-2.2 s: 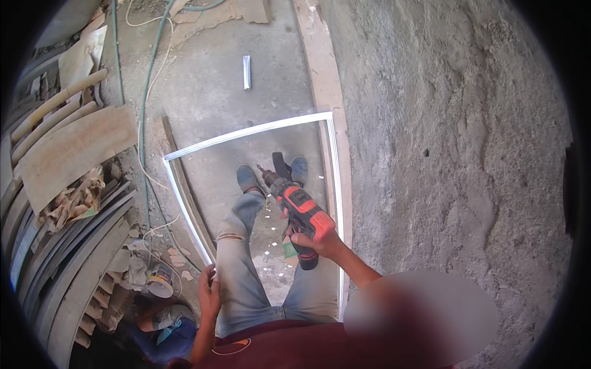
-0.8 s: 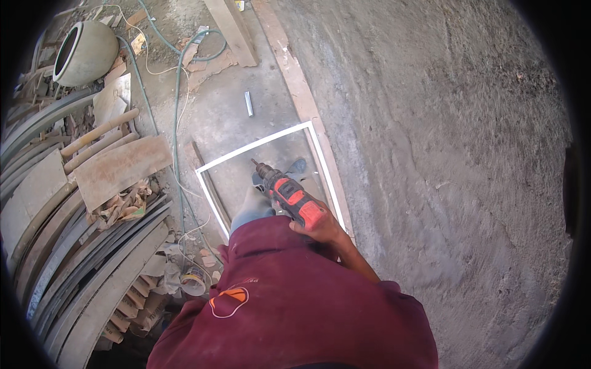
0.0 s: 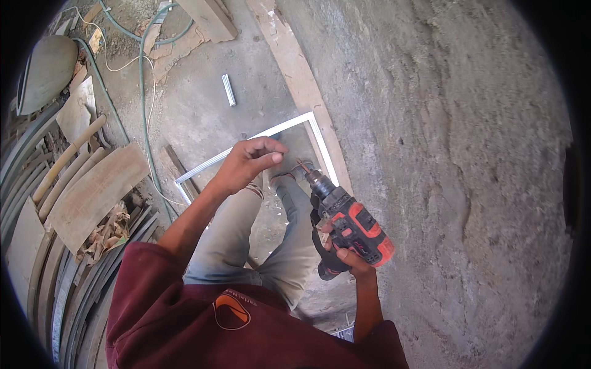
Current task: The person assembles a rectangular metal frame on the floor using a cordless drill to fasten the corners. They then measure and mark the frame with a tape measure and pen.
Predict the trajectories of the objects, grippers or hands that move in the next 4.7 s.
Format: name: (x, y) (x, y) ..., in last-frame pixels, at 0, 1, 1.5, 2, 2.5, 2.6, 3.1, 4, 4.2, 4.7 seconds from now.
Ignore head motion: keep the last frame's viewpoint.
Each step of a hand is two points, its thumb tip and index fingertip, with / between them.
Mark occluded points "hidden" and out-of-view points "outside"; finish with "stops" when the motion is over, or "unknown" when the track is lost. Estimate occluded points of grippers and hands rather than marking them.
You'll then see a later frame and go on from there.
red and black cordless drill: (354, 226) (349, 164) (344, 155) (346, 157) (344, 158) (344, 159) (343, 157) (336, 151) (335, 149) (336, 146)
rectangular silver metal frame: (272, 131) (272, 131) (272, 131) (304, 118) (312, 118) (312, 118) (311, 117) (302, 115) stops
left hand: (280, 158)/(282, 154) (305, 128)/(320, 95) (306, 126)/(318, 106) (310, 130)/(322, 114) (308, 130)/(319, 120) stops
right hand: (337, 252)/(336, 219) (339, 180)/(341, 158) (333, 169)/(339, 154) (334, 168)/(340, 155) (333, 172)/(336, 157) (333, 173)/(336, 158) (333, 172)/(336, 157) (324, 164)/(331, 156) (324, 162)/(331, 152) (325, 160)/(331, 149)

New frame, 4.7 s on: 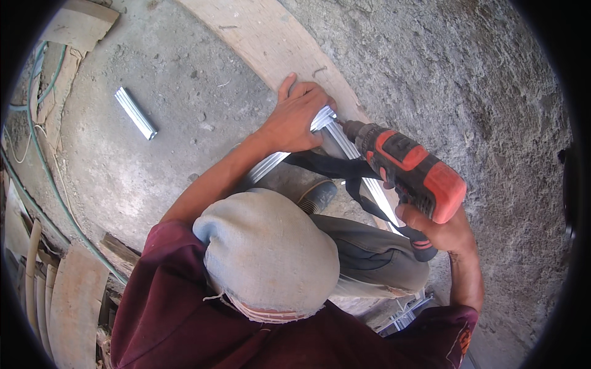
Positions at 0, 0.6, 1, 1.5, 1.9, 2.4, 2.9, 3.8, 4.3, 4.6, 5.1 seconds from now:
red and black cordless drill: (411, 169) (414, 156) (413, 152) (410, 152) (407, 149) (405, 147) (399, 144) (372, 219) (318, 216) (306, 205) (302, 200)
left hand: (315, 132)/(330, 109) (315, 131)/(333, 108) (315, 131)/(331, 108) (318, 131)/(330, 107) (317, 131)/(330, 108) (319, 132)/(331, 107) (317, 132)/(330, 107) (309, 130)/(329, 103) (313, 110)/(325, 101) (312, 104)/(324, 97) (314, 107)/(326, 102)
right hand: (396, 214)/(396, 177) (402, 201)/(404, 165) (401, 197)/(403, 163) (400, 196)/(400, 158) (397, 194)/(396, 155) (396, 189)/(396, 152) (394, 188)/(392, 149) (369, 250)/(380, 190) (317, 235)/(328, 191) (313, 220)/(313, 185) (314, 214)/(311, 181)

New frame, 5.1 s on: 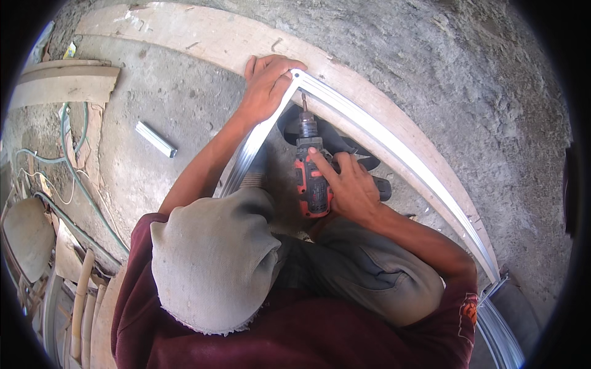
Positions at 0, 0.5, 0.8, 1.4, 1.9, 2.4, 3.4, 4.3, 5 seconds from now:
red and black cordless drill: (313, 176) (310, 174) (308, 173) (297, 170) (287, 169) (295, 186) (280, 175) (274, 172) (275, 173)
right hand: (335, 192)/(313, 152) (326, 188)/(308, 153) (322, 186)/(307, 152) (311, 184)/(299, 149) (295, 179)/(287, 146) (305, 204)/(299, 153) (294, 199)/(284, 147) (289, 199)/(277, 147) (289, 201)/(278, 148)

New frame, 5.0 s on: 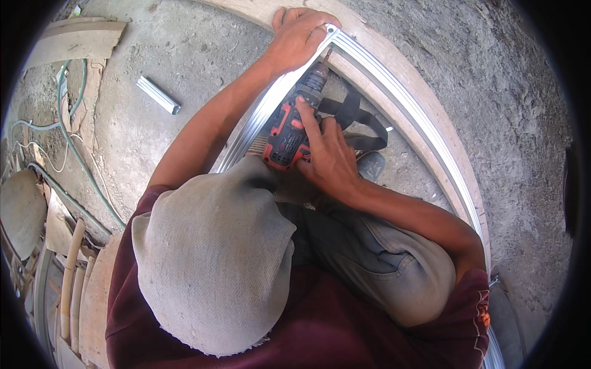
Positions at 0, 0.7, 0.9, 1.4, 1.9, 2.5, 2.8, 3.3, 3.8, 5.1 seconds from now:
red and black cordless drill: (293, 128) (289, 122) (288, 122) (290, 122) (290, 121) (313, 142) (379, 164) (400, 88) outside outside
left hand: (320, 30)/(336, 28) (324, 25)/(334, 26) (324, 27)/(335, 27) (323, 24)/(332, 22) (324, 26)/(333, 24) (320, 29)/(333, 22) (313, 42)/(313, 17) (308, 68)/(318, 27) (290, 71)/(269, 34) (456, 346)/(456, 332)
right hand: (304, 162)/(301, 100) (300, 155)/(300, 93) (301, 154)/(300, 94) (299, 153)/(294, 96) (300, 154)/(294, 96) (331, 174)/(312, 114) (402, 200)/(379, 133) (435, 128)/(395, 54) outside (476, 255)/(456, 221)

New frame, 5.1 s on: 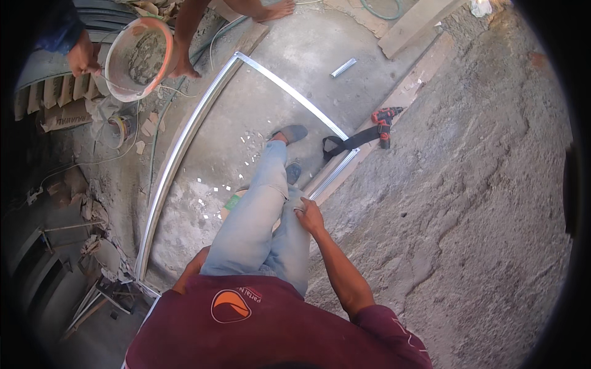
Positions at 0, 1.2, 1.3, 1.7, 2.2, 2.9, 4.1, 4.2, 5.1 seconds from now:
rectangular silver metal frame: (297, 96) (277, 92) (278, 92) (280, 96) (264, 91) (162, 318) (162, 318) (162, 318) (164, 308)
left hand: (220, 256)/(224, 252) (192, 128)/(186, 124) (192, 128)/(186, 124) (189, 129)/(184, 123) (194, 146)/(183, 135) (218, 274)/(224, 272) (203, 323)/(206, 318) (202, 317)/(204, 312) (201, 306)/(208, 310)
right hand: (295, 211)/(303, 197) (320, 196)/(326, 201) (320, 196)/(326, 201) (318, 195)/(324, 201) (302, 219)/(315, 219) (222, 60)/(221, 65) (154, 274)/(153, 267) (155, 274)/(154, 266) (142, 269)/(137, 264)

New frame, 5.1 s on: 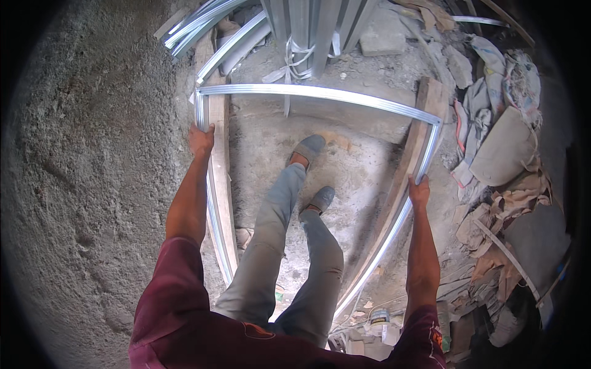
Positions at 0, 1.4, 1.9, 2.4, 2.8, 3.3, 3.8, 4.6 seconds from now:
long silver metal channel: (233, 42) (229, 26) (200, 84) (196, 215) outside outside outside (326, 346)
left hand: (212, 125)/(191, 123) (204, 60)/(198, 55) (184, 187)/(177, 185) (212, 306)/(207, 289) (256, 321)/(244, 316) (387, 321)/(443, 351) (386, 360)/outside (252, 324)/(273, 319)
right hand: (409, 175)/(424, 173) (360, 236)/(373, 228) (329, 218)/(338, 207) (297, 325)/(314, 278) outside outside outside (360, 336)/(356, 324)

